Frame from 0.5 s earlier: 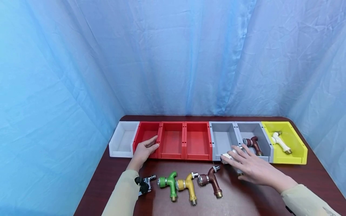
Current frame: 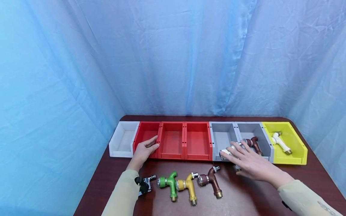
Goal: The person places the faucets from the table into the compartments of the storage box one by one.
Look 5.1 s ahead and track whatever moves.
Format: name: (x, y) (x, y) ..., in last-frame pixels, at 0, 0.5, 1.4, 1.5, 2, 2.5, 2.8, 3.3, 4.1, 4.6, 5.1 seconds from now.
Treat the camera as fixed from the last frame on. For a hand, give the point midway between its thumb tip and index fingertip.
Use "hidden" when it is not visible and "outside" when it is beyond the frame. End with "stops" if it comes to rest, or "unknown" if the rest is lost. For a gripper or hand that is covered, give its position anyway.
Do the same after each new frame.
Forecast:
white faucet: (231, 153) (231, 149) (229, 142) (229, 142) (227, 140) stops
right hand: (230, 164) (228, 160) (227, 152) (227, 151) (226, 151) (225, 149) stops

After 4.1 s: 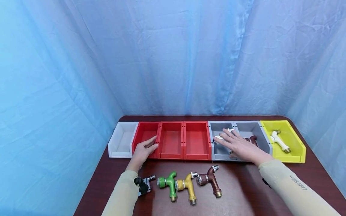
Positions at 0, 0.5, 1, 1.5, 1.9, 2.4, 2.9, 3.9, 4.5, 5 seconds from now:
right hand: (223, 148) (223, 148) (223, 148) (224, 149) (227, 146) (242, 138) (266, 133) (271, 137) stops

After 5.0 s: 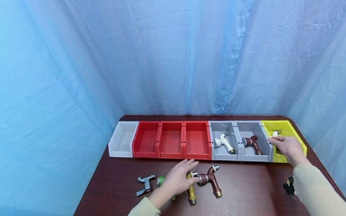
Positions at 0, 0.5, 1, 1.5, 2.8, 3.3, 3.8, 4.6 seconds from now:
brown faucet: (211, 178) (211, 178) (211, 178) (211, 178) (212, 179) (212, 179) (212, 178) (211, 170)
left hand: (201, 169) (215, 176) (225, 185) (224, 189) (219, 187) (217, 190) (219, 189) (218, 182)

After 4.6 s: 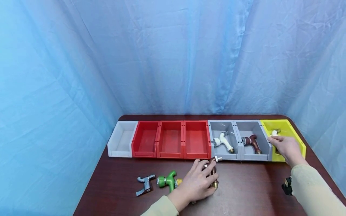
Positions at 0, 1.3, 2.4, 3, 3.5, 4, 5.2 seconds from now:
brown faucet: (211, 169) (201, 152) (198, 143) stops
left hand: (218, 181) (208, 162) (205, 151) (204, 147) (205, 147) (204, 147) (206, 150)

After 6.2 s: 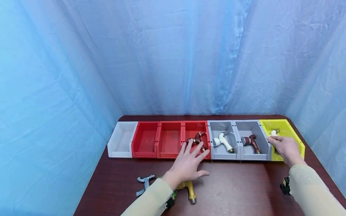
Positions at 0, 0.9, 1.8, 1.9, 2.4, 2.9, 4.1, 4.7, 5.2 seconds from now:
yellow faucet: (189, 185) (189, 185) (190, 184) (190, 184) (189, 182) (188, 179) (189, 172) (186, 164) (182, 160)
left hand: (210, 161) (205, 178) (201, 192) (201, 191) (200, 190) (195, 190) (196, 183) (194, 176) (190, 170)

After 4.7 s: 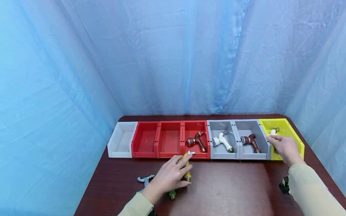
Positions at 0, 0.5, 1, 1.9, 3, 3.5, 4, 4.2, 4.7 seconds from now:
yellow faucet: (185, 164) (181, 159) (177, 154) (170, 146) (170, 140) (172, 138) stops
left hand: (193, 175) (190, 169) (185, 164) (178, 155) (177, 148) (179, 145) (178, 144) stops

